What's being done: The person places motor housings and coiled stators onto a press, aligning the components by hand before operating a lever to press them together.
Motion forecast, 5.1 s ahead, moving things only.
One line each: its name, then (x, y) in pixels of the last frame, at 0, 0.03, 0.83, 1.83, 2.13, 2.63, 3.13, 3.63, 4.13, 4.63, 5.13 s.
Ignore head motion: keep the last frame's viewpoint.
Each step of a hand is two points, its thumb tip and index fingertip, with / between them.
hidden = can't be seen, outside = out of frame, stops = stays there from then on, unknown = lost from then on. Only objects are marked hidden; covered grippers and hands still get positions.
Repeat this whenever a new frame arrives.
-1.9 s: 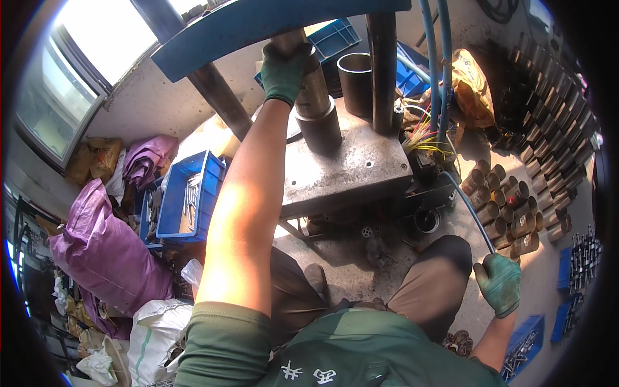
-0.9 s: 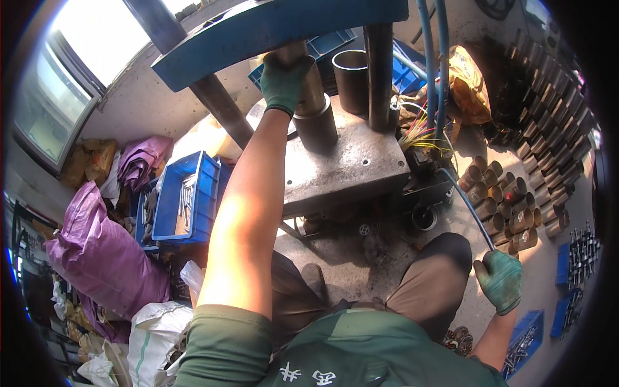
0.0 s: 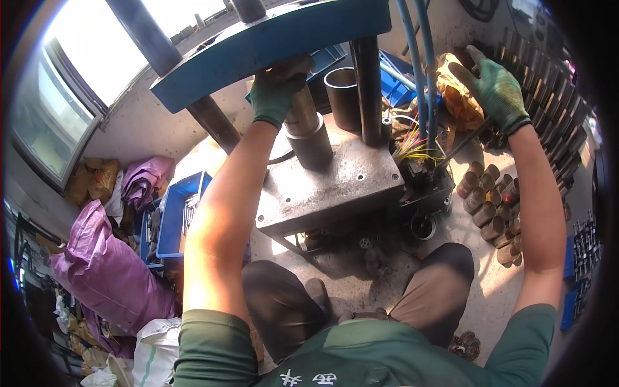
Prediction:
small metal tube: (288, 70) (291, 68) (269, 179) (262, 186) stops
labelled steel motor housing: (300, 110) (300, 110) (300, 110) (303, 104) (303, 104) (300, 104) (290, 107) (317, 169) (311, 172) (319, 175) (328, 185)
press lever with ball knob: (466, 141) (467, 141) (483, 178) hidden hidden hidden hidden (483, 203) stops
left hand: (302, 78)/(276, 59) (303, 77)/(274, 58) (279, 178)/(261, 164) (328, 160)/(318, 149) (326, 156)/(318, 148) (331, 156)/(326, 149) (325, 149)/(325, 141) (308, 163)/(337, 159) (280, 167)/(325, 162) (351, 198)/(305, 157) (353, 206)/(316, 161)
right hand: (454, 67)/(470, 50) (453, 66)/(469, 53) (513, 153)/(510, 143) (294, 98)/(313, 60) (297, 95)/(313, 60) (296, 90)/(307, 63) (319, 81)/(319, 73) (358, 188)/(364, 159) (365, 204)/(364, 182) (368, 199)/(366, 179) (361, 198)/(362, 174)

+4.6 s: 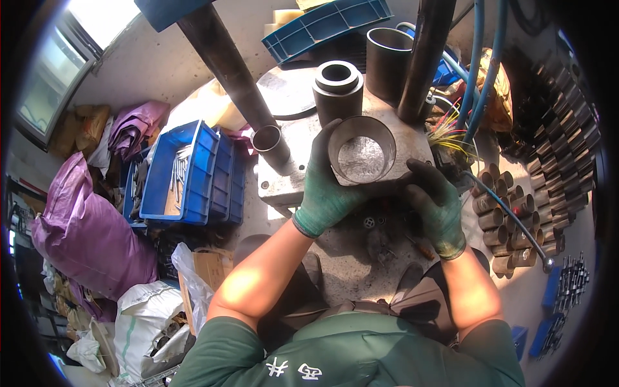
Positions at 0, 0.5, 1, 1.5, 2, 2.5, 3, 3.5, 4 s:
labelled steel motor housing: (362, 152) (378, 170) (398, 189) (484, 238) (511, 232) (515, 229) (520, 223) (517, 225) hidden
left hand: (388, 185)/(338, 121) (386, 194)/(357, 130) (381, 218)/(375, 155) (362, 201)/(364, 177) (350, 201)/(354, 178) (349, 204)/(360, 179) (352, 204)/(362, 179) (360, 203)/(359, 184) (363, 165)/(359, 156)
right hand: (408, 190)/(407, 163) (405, 189)/(405, 158) (414, 197)/(408, 179) (485, 237)/(482, 237) (503, 232)/(501, 234) (505, 226)/(503, 232) (512, 229)/(512, 232) (458, 242)/(458, 238) (382, 130)/(381, 104)

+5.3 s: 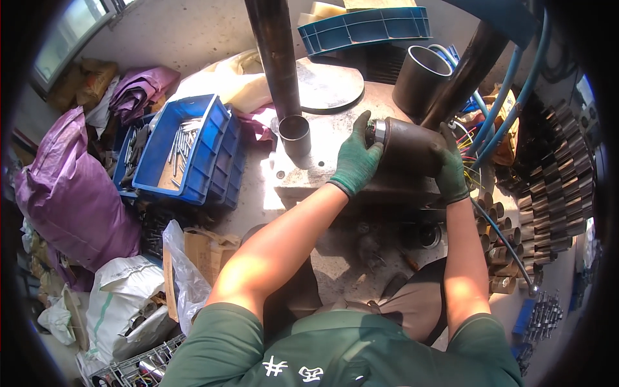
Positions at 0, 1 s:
stepped steel cylinder insert: (378, 134) (327, 165)
left hand: (376, 146)/(365, 114) (307, 161)/(295, 141)
right hand: (434, 146)/(438, 124) (429, 138)/(425, 136)

